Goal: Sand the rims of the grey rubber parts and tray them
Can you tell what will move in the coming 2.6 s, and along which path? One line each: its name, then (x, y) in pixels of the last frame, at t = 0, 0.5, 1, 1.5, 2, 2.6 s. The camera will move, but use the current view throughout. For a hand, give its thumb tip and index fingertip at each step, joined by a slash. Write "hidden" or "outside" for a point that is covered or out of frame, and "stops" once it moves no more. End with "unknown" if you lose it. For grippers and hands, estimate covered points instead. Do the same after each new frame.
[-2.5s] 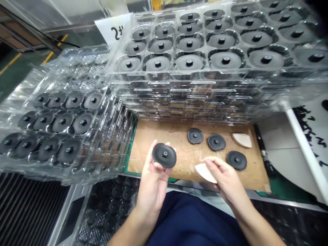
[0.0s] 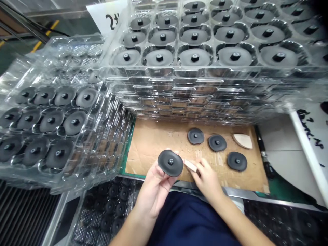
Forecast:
dark grey oval rubber part: (170, 163) (178, 175) (180, 173) (179, 168) (177, 159) (183, 168)
beige wedge-shaped sanding pad: (191, 166) (174, 165) (188, 189) (200, 179) (190, 176) (182, 182)
left hand: (163, 164)/(168, 148) (179, 172)/(178, 153) (185, 187)/(178, 151) (184, 176)/(170, 147) (170, 160)/(172, 144) (186, 171)/(182, 149)
right hand: (190, 166)/(188, 160) (179, 173)/(167, 166) (195, 183)/(181, 173) (201, 185)/(188, 173) (193, 171)/(187, 167) (197, 183)/(183, 178)

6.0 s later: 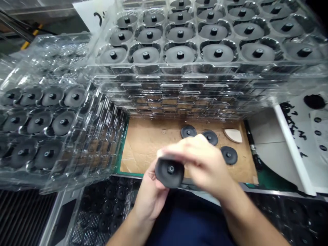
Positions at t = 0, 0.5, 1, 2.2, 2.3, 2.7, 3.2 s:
dark grey oval rubber part: hidden (163, 164) (165, 175) (168, 188) (168, 189) (159, 165) (166, 171)
beige wedge-shaped sanding pad: (163, 154) (185, 153) (167, 190) hidden hidden (187, 183) (164, 171)
right hand: (177, 160)/(161, 161) (182, 156)/(174, 149) (174, 185)/(160, 184) (174, 172)/(157, 177) (172, 172)/(155, 174) (189, 177)/(182, 174) (167, 174)/(154, 169)

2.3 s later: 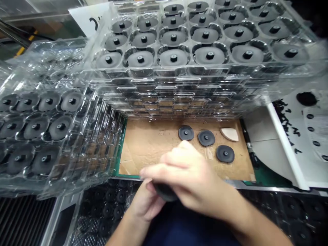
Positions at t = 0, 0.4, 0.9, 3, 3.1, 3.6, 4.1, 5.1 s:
dark grey oval rubber part: (166, 189) (157, 166) (164, 171) (162, 170) (156, 168) (158, 158) (150, 169) (156, 174)
beige wedge-shaped sanding pad: hidden (185, 182) (161, 171) (158, 151) (173, 147) (146, 166) (167, 172) (159, 165)
left hand: (154, 180)/(170, 164) (143, 173)/(158, 151) (161, 179)/(165, 158) (153, 176)/(159, 154) (147, 174)/(157, 152) (155, 168)/(158, 150) (147, 179)/(150, 154) (167, 183)/(122, 160)
right hand: (168, 172)/(152, 175) (187, 177)/(180, 174) (164, 175)/(151, 169) (167, 155)/(155, 156) (173, 151)/(165, 149) (160, 169)/(148, 161) (171, 171)/(161, 169) (183, 169)/(176, 160)

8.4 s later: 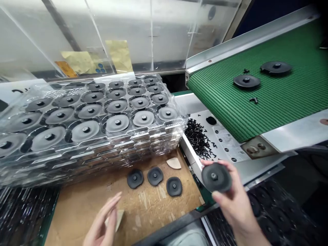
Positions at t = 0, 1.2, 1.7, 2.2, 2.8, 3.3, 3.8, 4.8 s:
dark grey oval rubber part: (216, 178) outside outside outside outside outside outside outside
beige wedge-shaped sanding pad: (117, 219) (117, 219) (103, 214) outside (86, 235) (85, 226) (95, 221) outside
left hand: (122, 208)/(125, 198) outside/(61, 232) outside/(55, 238) outside/(59, 235) outside/(60, 234) outside/(50, 239) outside/(57, 232) outside/(83, 231)
right hand: (211, 189)/(214, 164) (106, 240)/(106, 219) (98, 226)/(90, 219) outside outside outside (95, 235)/(86, 231) outside

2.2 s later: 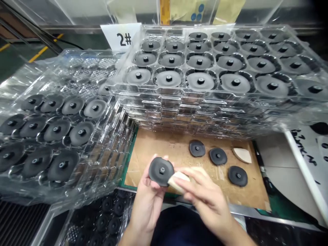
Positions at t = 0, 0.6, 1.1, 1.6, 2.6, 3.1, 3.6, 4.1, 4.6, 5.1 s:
dark grey oval rubber part: (161, 172) (169, 172) (168, 171) (168, 169) (177, 180) (188, 184) (189, 198) (178, 173) (181, 173) (188, 185)
beige wedge-shaped sanding pad: (179, 182) (188, 170) (188, 163) (187, 163) (182, 195) (202, 177) (196, 181) (193, 182) (180, 185) (184, 169)
left hand: (159, 179)/(158, 157) (170, 180)/(160, 157) (167, 181)/(158, 157) (168, 178)/(160, 155) (182, 183)/(176, 165) (187, 193)/(182, 165) (191, 199)/(191, 171) (169, 175)/(176, 160) (181, 180)/(178, 161) (195, 188)/(186, 161)
right hand: (186, 184)/(174, 174) (189, 188)/(176, 178) (186, 184)/(174, 174) (192, 173)/(184, 166) (184, 188)/(171, 185) (206, 183)/(194, 181) (195, 179)/(179, 184) (191, 187)/(187, 176) (190, 186)/(177, 176) (199, 184)/(185, 174)

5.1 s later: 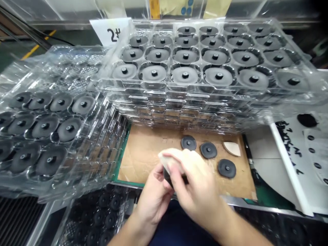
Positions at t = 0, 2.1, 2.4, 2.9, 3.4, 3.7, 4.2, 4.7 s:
dark grey oval rubber part: (172, 178) (171, 186) (160, 172) (165, 180) (166, 179) (171, 191) (167, 184) (162, 170)
beige wedge-shaped sanding pad: (166, 162) (171, 163) (176, 184) (165, 176) (167, 191) (167, 176) (178, 175) (183, 175)
left hand: (176, 180)/(173, 156) (163, 195)/(166, 164) (157, 177)/(158, 158) (167, 178)/(166, 163) (172, 184)/(167, 162) (175, 187)/(177, 168) (152, 189)/(171, 167) (150, 166)/(160, 156)
right hand: (178, 175)/(166, 166) (181, 167)/(169, 169) (177, 178)/(173, 178) (168, 180)/(157, 176) (175, 187)/(164, 182) (183, 181)/(168, 184) (185, 174)/(180, 168) (183, 178)/(179, 170)

